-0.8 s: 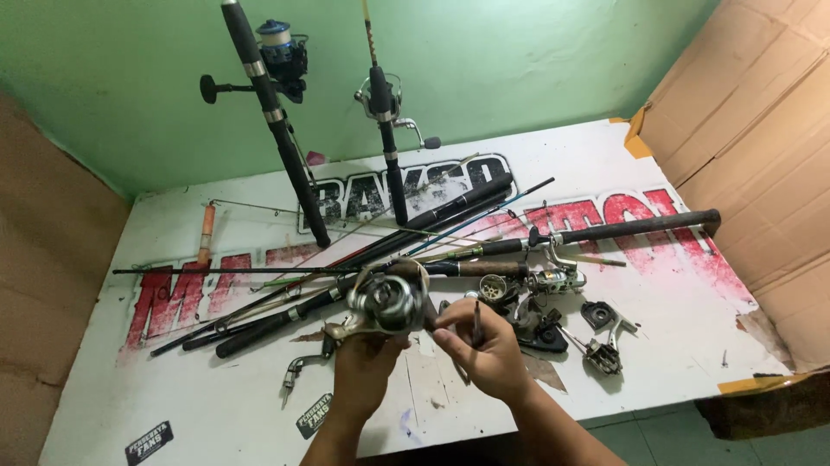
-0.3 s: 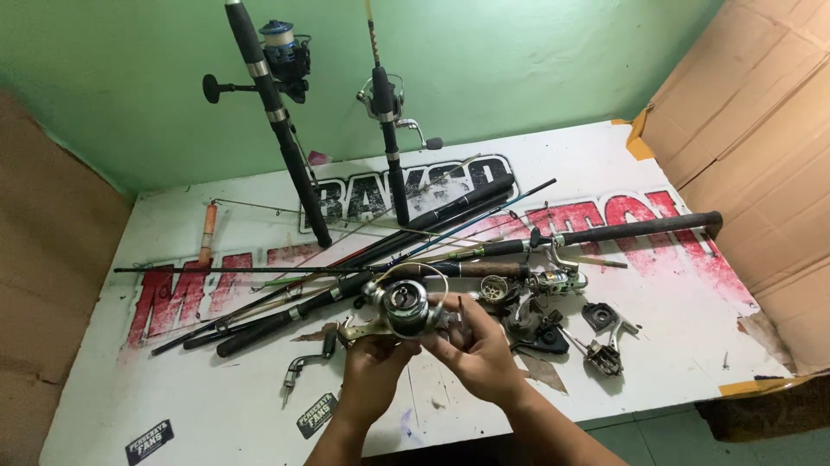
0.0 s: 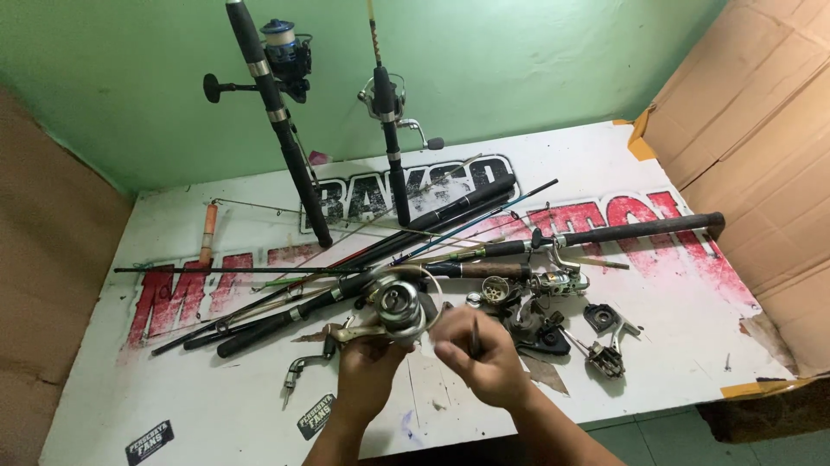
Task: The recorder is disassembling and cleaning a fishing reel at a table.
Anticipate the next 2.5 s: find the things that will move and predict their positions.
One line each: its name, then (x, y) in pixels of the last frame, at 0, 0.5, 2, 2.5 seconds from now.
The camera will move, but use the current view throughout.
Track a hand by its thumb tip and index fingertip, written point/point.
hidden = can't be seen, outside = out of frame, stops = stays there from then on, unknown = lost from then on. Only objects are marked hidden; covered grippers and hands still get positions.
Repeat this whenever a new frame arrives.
silver spinning fishing reel: (396, 309) (409, 312) (403, 341) (404, 343)
left hand: (406, 344)/(401, 316) (419, 347)/(404, 297) (413, 371)/(398, 322) (421, 370)/(403, 329)
right hand: (438, 350)/(442, 355) (420, 351)/(423, 301) (434, 344)/(432, 334) (433, 340)/(433, 332)

